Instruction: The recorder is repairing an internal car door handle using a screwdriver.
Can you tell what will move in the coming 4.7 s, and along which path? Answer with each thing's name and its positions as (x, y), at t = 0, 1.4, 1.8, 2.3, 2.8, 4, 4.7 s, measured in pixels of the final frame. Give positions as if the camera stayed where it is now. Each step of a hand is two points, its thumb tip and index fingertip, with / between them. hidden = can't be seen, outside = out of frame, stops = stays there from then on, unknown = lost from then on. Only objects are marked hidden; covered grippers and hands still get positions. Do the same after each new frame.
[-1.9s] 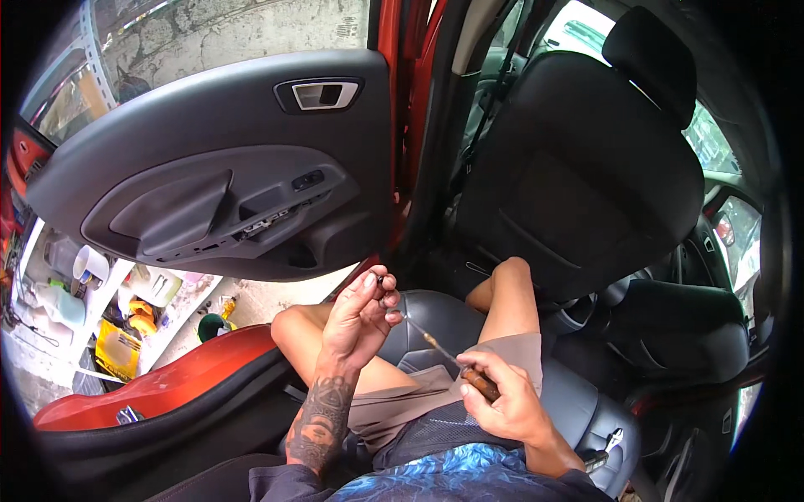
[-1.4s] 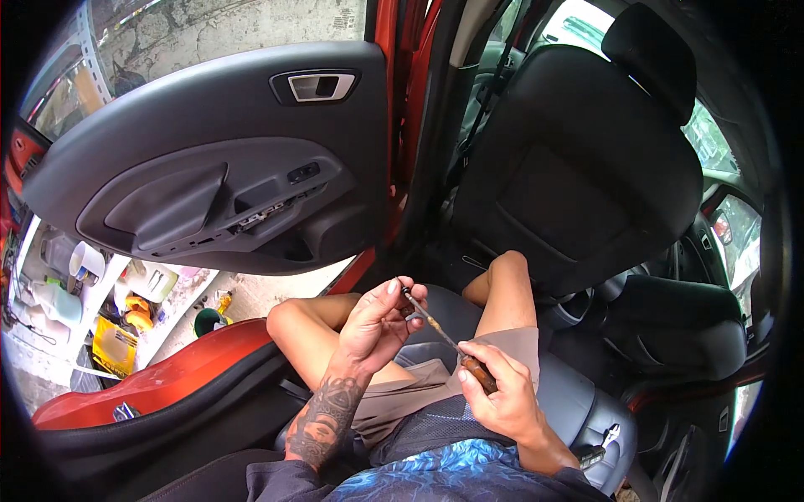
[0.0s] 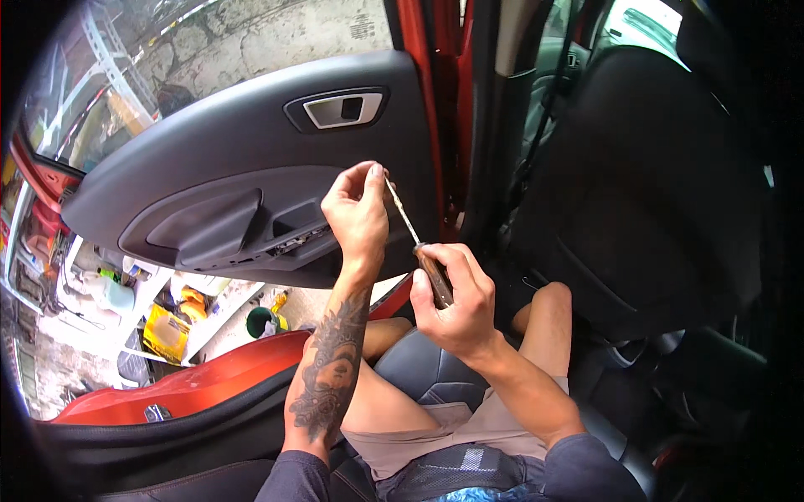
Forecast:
amber-handled screwdriver: (418, 246) (356, 158) (356, 155) (364, 152) (373, 126) (388, 135) (380, 134)
left hand: (378, 167)/(378, 166) (337, 147)/(352, 111) (336, 149)/(353, 110) (338, 151)/(355, 111) (346, 125)/(344, 120) (373, 106)/(389, 99) (367, 107)/(382, 99)
right hand: (426, 274)/(428, 251) (346, 177)/(360, 151) (343, 175)/(361, 146) (357, 162)/(363, 148) (382, 125)/(383, 122) (380, 145)/(394, 130) (375, 155)/(385, 140)

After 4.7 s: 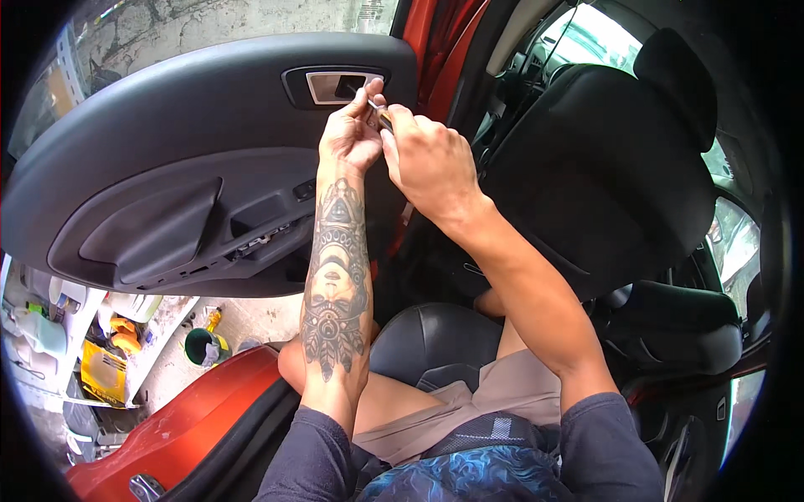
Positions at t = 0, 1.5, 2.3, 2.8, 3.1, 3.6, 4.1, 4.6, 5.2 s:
amber-handled screwdriver: (381, 115) (376, 110) (372, 107) (369, 102) (368, 99) (364, 92) (367, 94) (371, 95) (366, 103)
left hand: (359, 89)/(374, 82) (367, 92)/(385, 90) (365, 96)/(380, 93) outside outside outside outside outside outside
right hand: (388, 134)/(400, 119) (380, 121)/(395, 111) (375, 123)/(393, 115) (356, 143)/(356, 143) (352, 119)/(353, 117) (395, 116)/(399, 110) (389, 96)/(406, 93) (395, 96)/(401, 92) (385, 97)/(397, 92)

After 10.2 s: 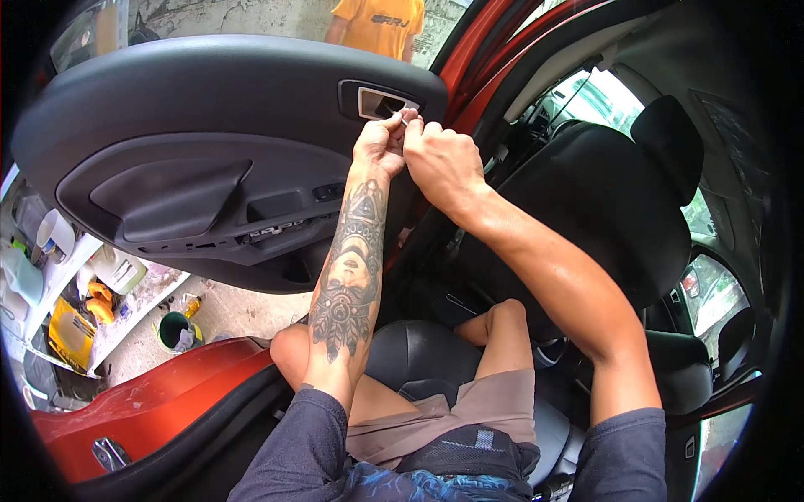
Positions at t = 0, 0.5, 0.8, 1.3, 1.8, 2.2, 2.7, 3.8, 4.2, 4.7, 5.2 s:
right hand: (423, 143)/(424, 132) (411, 139)/(422, 130) (408, 114)/(405, 132) (414, 111)/(419, 125) (411, 145)/(423, 130) (419, 128)/(430, 116) (407, 122)/(401, 123) (409, 135)/(416, 132) (414, 143)/(420, 132) (408, 114)/(405, 135) (418, 147)/(421, 141)

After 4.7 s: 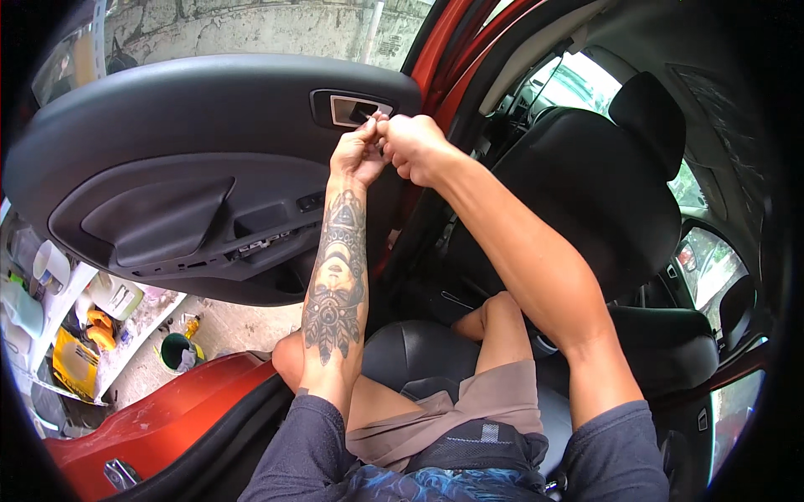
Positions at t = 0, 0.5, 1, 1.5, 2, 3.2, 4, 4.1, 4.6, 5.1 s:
amber-handled screwdriver: (378, 123) (370, 118) (374, 119) (371, 118) (378, 115) (379, 123) (389, 116) (390, 116) (422, 206) (346, 305)
left hand: (370, 117)/(380, 112) (370, 113)/(389, 108) (371, 112)/(381, 109) (370, 113)/(389, 107) (377, 106)/(390, 104) (373, 116)/(388, 113) (398, 109)/(409, 106) (397, 111)/(407, 109) (423, 209)/(439, 207) (326, 306)/(322, 289)
right hand: (378, 120)/(378, 140) (391, 150)/(394, 145) (383, 143)/(397, 126) (383, 147)/(387, 142) (393, 136)/(400, 114) (398, 135)/(405, 124) (385, 130)/(403, 132) (386, 129)/(405, 129) (418, 248)/(432, 234) (337, 307)/(331, 304)

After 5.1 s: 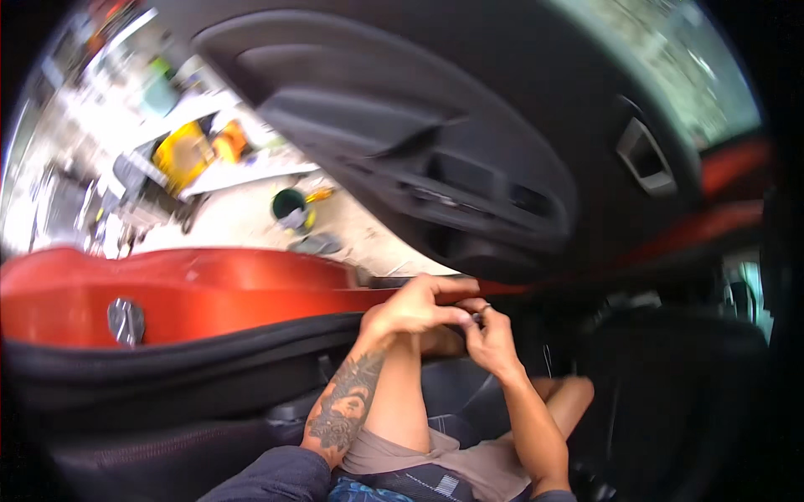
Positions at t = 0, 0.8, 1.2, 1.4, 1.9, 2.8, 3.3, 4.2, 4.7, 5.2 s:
amber-handled screwdriver: (477, 319) hidden hidden hidden hidden hidden (460, 208) (493, 260) (546, 464) (609, 441)
green bucket with white handle: (291, 208) (291, 208) (291, 208) (290, 209) (289, 214) (313, 221) (293, 203) (220, 155) (502, 317) (556, 396)
gray cloth: (291, 221) (291, 221) (291, 221) (293, 223) (294, 224) (318, 238) (301, 221) (211, 229) (495, 363) (543, 413)
left hand: (461, 310)/(470, 288) (302, 210)/(301, 216) (306, 218)/(294, 222) (304, 227)/(298, 227) (299, 225)/(295, 227) (321, 242)/(323, 243) (309, 217)/(315, 233) (215, 237)/(215, 225) (428, 364)/(433, 328) (494, 426)/(501, 357)
right hand: (468, 313)/(465, 305) (491, 239)/(485, 220) (497, 216)/(505, 205) (493, 208)/(501, 199) (496, 213)/(505, 204) (493, 223)/(503, 214) (461, 207)/(466, 202) (490, 268)/(490, 264) (541, 467)/(530, 471) (603, 441)/(585, 449)

